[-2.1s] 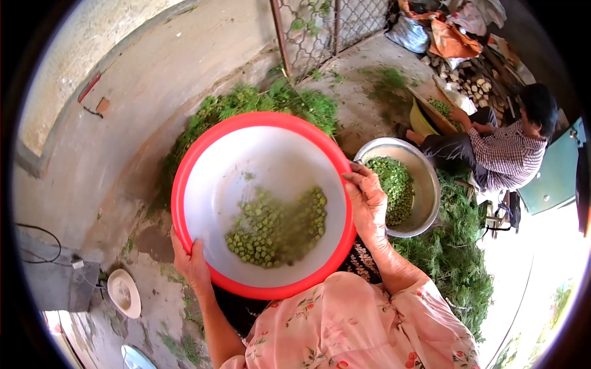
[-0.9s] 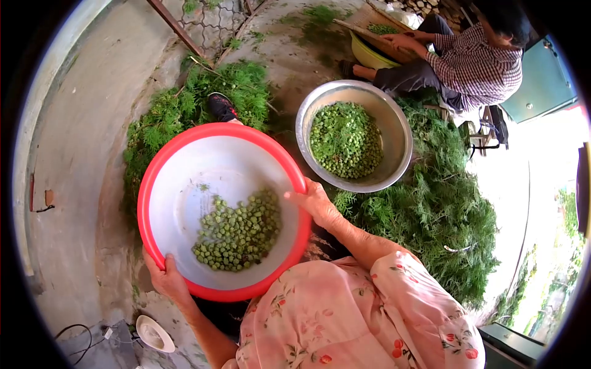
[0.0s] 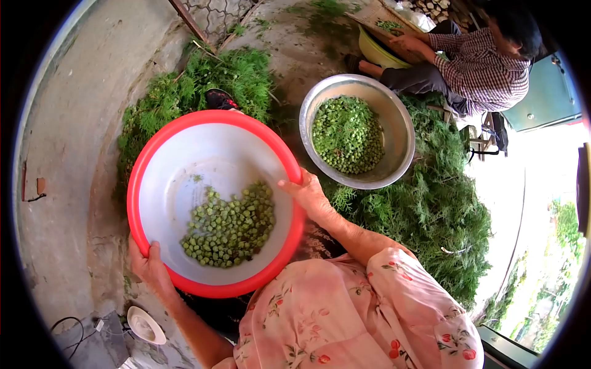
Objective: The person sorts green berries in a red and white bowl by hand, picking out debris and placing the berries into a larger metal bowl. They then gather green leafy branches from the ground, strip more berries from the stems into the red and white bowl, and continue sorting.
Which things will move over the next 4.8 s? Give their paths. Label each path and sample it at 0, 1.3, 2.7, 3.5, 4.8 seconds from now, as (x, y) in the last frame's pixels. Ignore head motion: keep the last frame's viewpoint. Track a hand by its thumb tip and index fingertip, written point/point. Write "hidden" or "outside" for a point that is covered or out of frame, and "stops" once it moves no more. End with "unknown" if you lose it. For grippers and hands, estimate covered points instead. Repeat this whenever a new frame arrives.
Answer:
left hand: (151, 245)/(136, 227) (149, 247)/(135, 234) (152, 251)/(137, 238) (155, 242)/(139, 228) (210, 283)/(200, 270)
right hand: (278, 181)/(283, 170) (331, 194)/(330, 188) (336, 178)/(335, 173) (278, 166)/(280, 151) (306, 138)/(295, 125)

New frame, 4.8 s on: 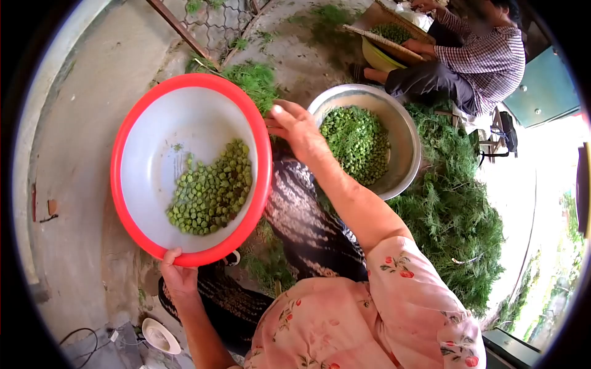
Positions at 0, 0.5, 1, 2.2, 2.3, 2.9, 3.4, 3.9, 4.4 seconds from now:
red and white plastic bowl: (192, 171) (195, 164) (205, 172) (198, 161) (198, 160) (203, 163) (204, 160) (201, 157) (198, 156)
handful of green leaves and berries: (349, 137) (349, 137) (349, 137) (319, 138) (272, 145) (212, 178) stops
handful of green berries and leaves: hidden hidden hidden hidden hidden hidden (322, 160) (330, 166) (216, 140)
left hand: (178, 248)/(174, 236) (185, 227)/(182, 223) (194, 227)/(193, 227) (191, 217)/(187, 215) (190, 217)/(187, 214) (192, 221)/(188, 215) (192, 216)/(187, 211) stops
right hand: (274, 107)/(271, 103) (336, 166)/(359, 145) (330, 154)/(351, 121) (286, 132)/(289, 121) (239, 145)/(248, 121) (328, 132)/(347, 122) (310, 169)/(308, 140) (324, 155)/(329, 148) (214, 154)/(222, 127)

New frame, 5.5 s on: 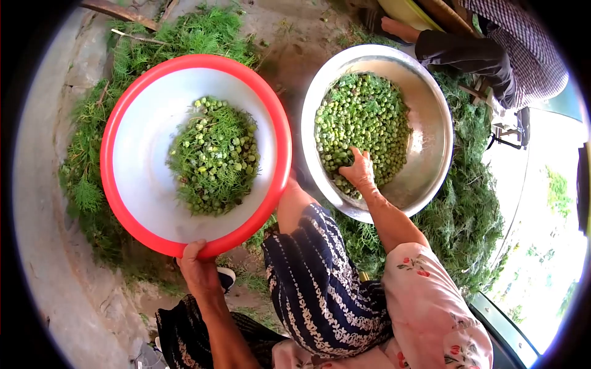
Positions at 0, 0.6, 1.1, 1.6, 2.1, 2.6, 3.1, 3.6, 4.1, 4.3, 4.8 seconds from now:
red and white plastic bowl: (196, 156) (195, 161) (172, 183) (145, 180) (122, 218) (114, 230) (115, 225) (116, 228) (116, 226) (115, 231) (117, 234)
handful of green berries and leaves: (351, 166) (366, 138) (143, 230) hidden hidden hidden hidden hidden hidden hidden hidden
left hand: (198, 241)/(191, 230) (202, 243)/(193, 237) (192, 283)/(178, 267) (163, 285)/(159, 275) (162, 317)/(151, 310) (159, 323)/(151, 318) (156, 323)/(148, 316) (155, 324)/(147, 314) (157, 322)/(149, 313) (156, 326)/(149, 317) (156, 328)/(149, 321)
right hand: (342, 171)/(351, 148) (361, 128)/(362, 117) (119, 195)/(140, 170) (125, 231)/(112, 205) (116, 261)/(106, 243) (141, 231)/(130, 214) (141, 238)/(131, 227) (162, 236)/(154, 220) (171, 236)/(158, 222) (172, 228)/(165, 214) (167, 210)/(160, 197)

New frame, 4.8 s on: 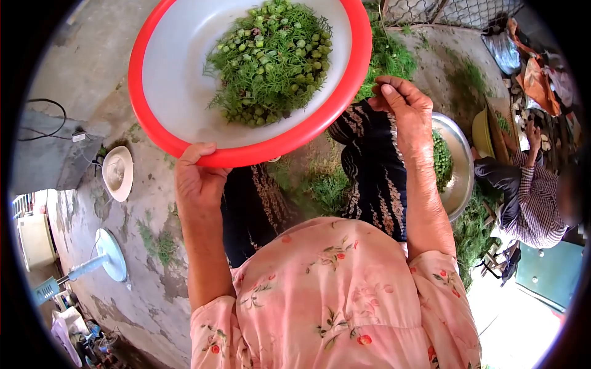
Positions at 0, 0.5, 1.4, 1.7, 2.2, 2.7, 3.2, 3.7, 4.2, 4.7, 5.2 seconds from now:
red and white plastic bowl: (250, 65) (301, 95) (332, 133) (337, 130) stops
green sprig with a thin brown stem: hidden hidden hidden hidden hidden hidden (338, 127) (357, 128) (345, 122) (354, 116) (348, 122)
left hand: (212, 144)/(205, 135) (249, 178)/(243, 155) (279, 191)/(280, 182) (259, 205)/(258, 209) (341, 113)/(339, 114) (295, 87)/(299, 84) (295, 102)/(300, 99) (341, 124)/(343, 115) (338, 129)/(333, 118) (320, 121)/(324, 113) (341, 123)/(344, 122)
right hand: (384, 86)/(378, 79) (406, 111)/(402, 100) (343, 126)/(327, 112) (353, 126)/(362, 97) (357, 176)/(352, 171) (348, 123)/(342, 108) (343, 127)/(339, 120) (360, 120)/(358, 116) (342, 124)/(341, 117) (367, 109)/(363, 107) (353, 117)/(351, 114)

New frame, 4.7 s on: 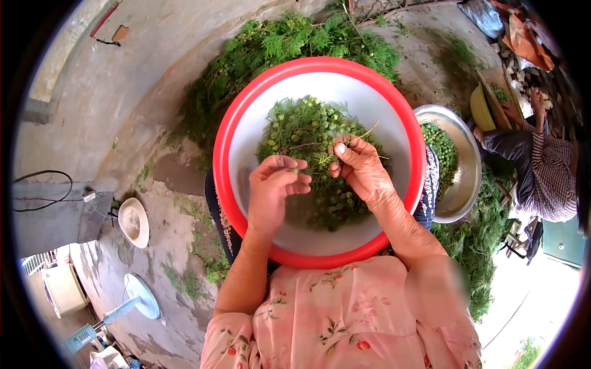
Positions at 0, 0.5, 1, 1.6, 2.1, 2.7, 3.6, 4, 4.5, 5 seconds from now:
green sprig with a thin brown stem: (327, 156) (320, 166) (318, 168) hidden hidden hidden hidden hidden hidden hidden
small bunch of leafy sprigs: hidden hidden hidden hidden hidden (361, 149) (328, 178) (322, 185) (321, 176) (459, 145)
left hand: (292, 172)/(294, 162) (313, 169)/(318, 165) (310, 174)/(312, 172) (317, 185)/(322, 177) (323, 196)/(328, 193) (296, 169)/(300, 163) (283, 166)/(287, 159) (310, 175)/(313, 160) (310, 184)/(309, 157) (303, 190)/(311, 178)
right hand: (338, 145)/(336, 142) (324, 159)/(323, 155) (316, 169)/(317, 164) (464, 151)/(469, 135) (360, 155)/(360, 141) (357, 139)/(356, 137) (326, 172)/(325, 169) (330, 176)/(324, 171) (313, 187)/(313, 171) (458, 141)/(460, 132)

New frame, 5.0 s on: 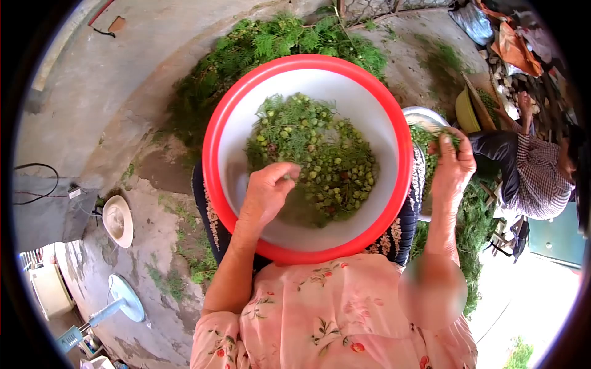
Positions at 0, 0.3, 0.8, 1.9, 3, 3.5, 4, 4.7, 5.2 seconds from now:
left hand: (290, 183)/(298, 171) (310, 210)/(319, 197) (309, 205)/(315, 192) (306, 193)/(311, 181) (284, 165)/(287, 155) (283, 164)/(287, 156) (284, 165)/(288, 156) (288, 167)/(292, 158) (293, 171)/(297, 162)
right hand: (443, 135)/(445, 126) (432, 149)/(439, 130) (372, 162)/(364, 157) (327, 160)/(334, 145) (330, 148)/(333, 144) (349, 138)/(348, 134) (350, 146)/(351, 140) (347, 192)/(344, 182) (350, 167)/(350, 163)

